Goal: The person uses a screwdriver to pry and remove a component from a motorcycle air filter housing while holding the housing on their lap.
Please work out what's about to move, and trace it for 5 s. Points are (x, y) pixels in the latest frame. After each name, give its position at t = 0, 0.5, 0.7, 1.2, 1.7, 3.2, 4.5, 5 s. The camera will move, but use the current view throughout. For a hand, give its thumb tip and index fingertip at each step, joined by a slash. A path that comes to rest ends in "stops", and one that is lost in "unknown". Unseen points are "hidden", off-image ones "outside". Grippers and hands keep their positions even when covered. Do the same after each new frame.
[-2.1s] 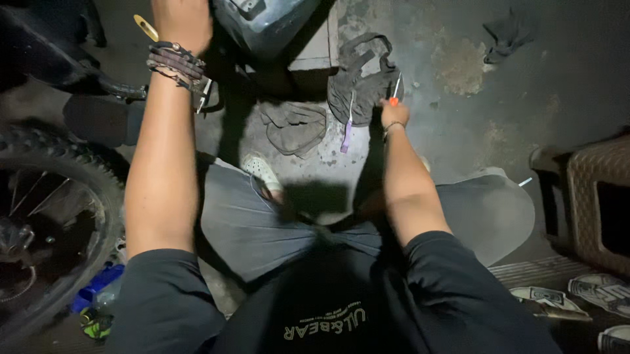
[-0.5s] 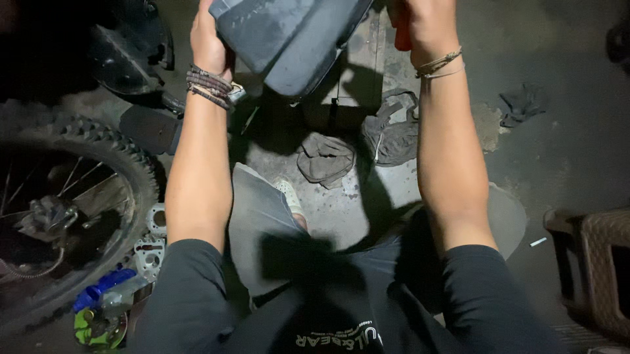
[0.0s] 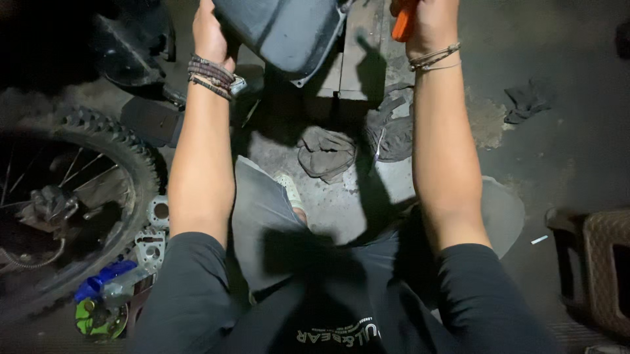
gray plastic air filter housing: (282, 28) (287, 16) (307, 9) (333, 0) (323, 12) (338, 28) stops
orange-handled screwdriver: (406, 14) (377, 8) outside outside (386, 6) (395, 63) (390, 55) (387, 42)
left hand: outside/(226, 1) (216, 1)/outside (238, 6)/outside (272, 34)/(273, 3) (280, 6)/outside (325, 36)/(299, 4) (336, 36)/outside (336, 34)/outside
right hand: outside (348, 3)/outside outside/(380, 2) outside/(392, 8) (364, 12)/(366, 7) (395, 83)/(399, 54) (387, 68)/(386, 40) (394, 69)/(388, 38)

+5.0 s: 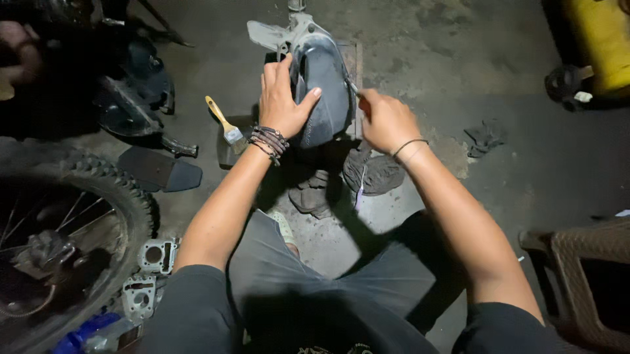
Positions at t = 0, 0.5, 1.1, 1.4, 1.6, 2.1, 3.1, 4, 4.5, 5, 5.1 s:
gray plastic air filter housing: (319, 83) (320, 79) (322, 68) (326, 70) (332, 74) (331, 76) (327, 78) stops
orange-handled screwdriver: (359, 95) (361, 97) (363, 86) (368, 84) (375, 91) (375, 101) stops
left hand: (318, 90)/(291, 57) (322, 93)/(295, 56) (334, 55)/(290, 14) (332, 52)/(301, 19) (336, 62)/(312, 24) (337, 68)/(316, 28) (338, 74)/(314, 30) (337, 76)/(312, 32) (337, 76)/(313, 33) (336, 69)/(314, 29) (337, 69)/(314, 30)
right hand: (367, 116)/(360, 92) (363, 102)/(359, 86) (364, 97)/(359, 76) (370, 92)/(361, 75) (378, 96)/(369, 81) (377, 110)/(368, 92) stops

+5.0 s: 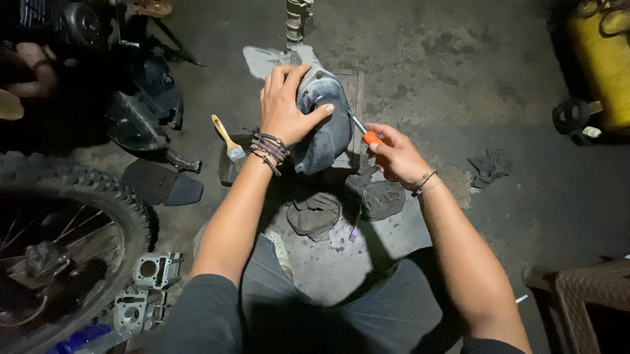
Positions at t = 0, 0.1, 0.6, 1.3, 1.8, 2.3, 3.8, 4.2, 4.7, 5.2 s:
orange-handled screwdriver: (370, 138) (370, 136) (370, 135) (360, 122) (366, 134) (370, 130) stops
right hand: (372, 145)/(364, 128) (372, 145)/(365, 128) (370, 145)/(364, 127) (370, 144)/(361, 119) (374, 136)/(364, 128) (377, 136)/(378, 119) (369, 140)/(378, 116) (379, 136)/(383, 117) (374, 136)/(375, 125) (381, 136)/(377, 118)

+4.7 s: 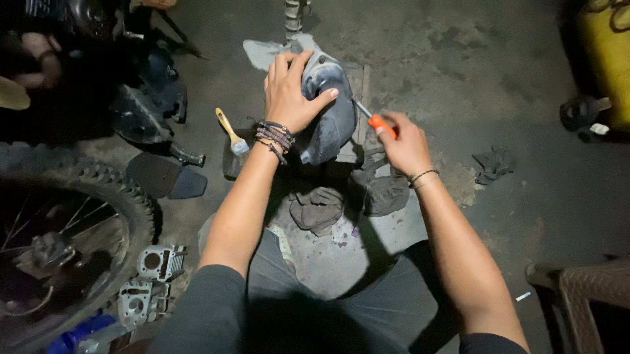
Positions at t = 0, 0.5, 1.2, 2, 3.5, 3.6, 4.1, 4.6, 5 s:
right hand: (379, 129)/(380, 118) (387, 129)/(383, 110) (384, 126)/(382, 114) (375, 126)/(378, 113) (371, 136)/(378, 114) (373, 129)/(378, 113) (372, 134)/(374, 117) (367, 131)/(369, 125) (362, 141)/(367, 114)

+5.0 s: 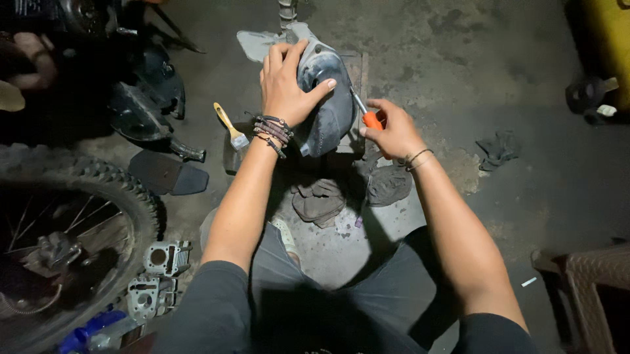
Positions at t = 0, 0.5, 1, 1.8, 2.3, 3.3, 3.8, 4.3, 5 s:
orange-handled screwdriver: (369, 118) (388, 102) (368, 89) (368, 86) (365, 87) (366, 89) stops
right hand: (362, 132)/(366, 104) (375, 108)/(376, 103) (351, 85)/(361, 95) (349, 84)/(355, 91) (348, 85)/(353, 88) (351, 85)/(355, 86) (350, 87)/(355, 87) stops

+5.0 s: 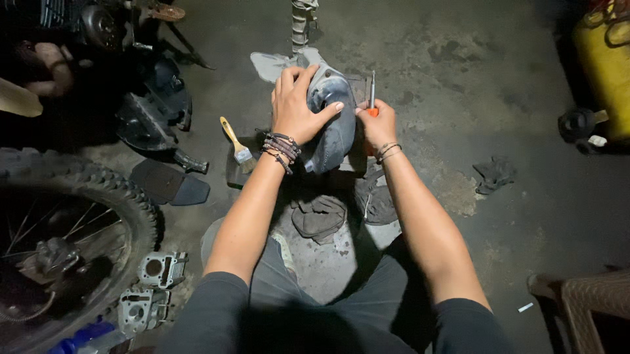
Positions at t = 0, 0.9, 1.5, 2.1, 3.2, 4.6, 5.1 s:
orange-handled screwdriver: (372, 112) (373, 110) (373, 111) (371, 112) (372, 111) (381, 113) (418, 164)
right hand: (358, 110)/(359, 109) (358, 108)/(359, 109) (357, 107)/(361, 113) (356, 108)/(359, 109) (357, 111)/(359, 107) (366, 114)/(368, 113) (408, 158)/(408, 160)

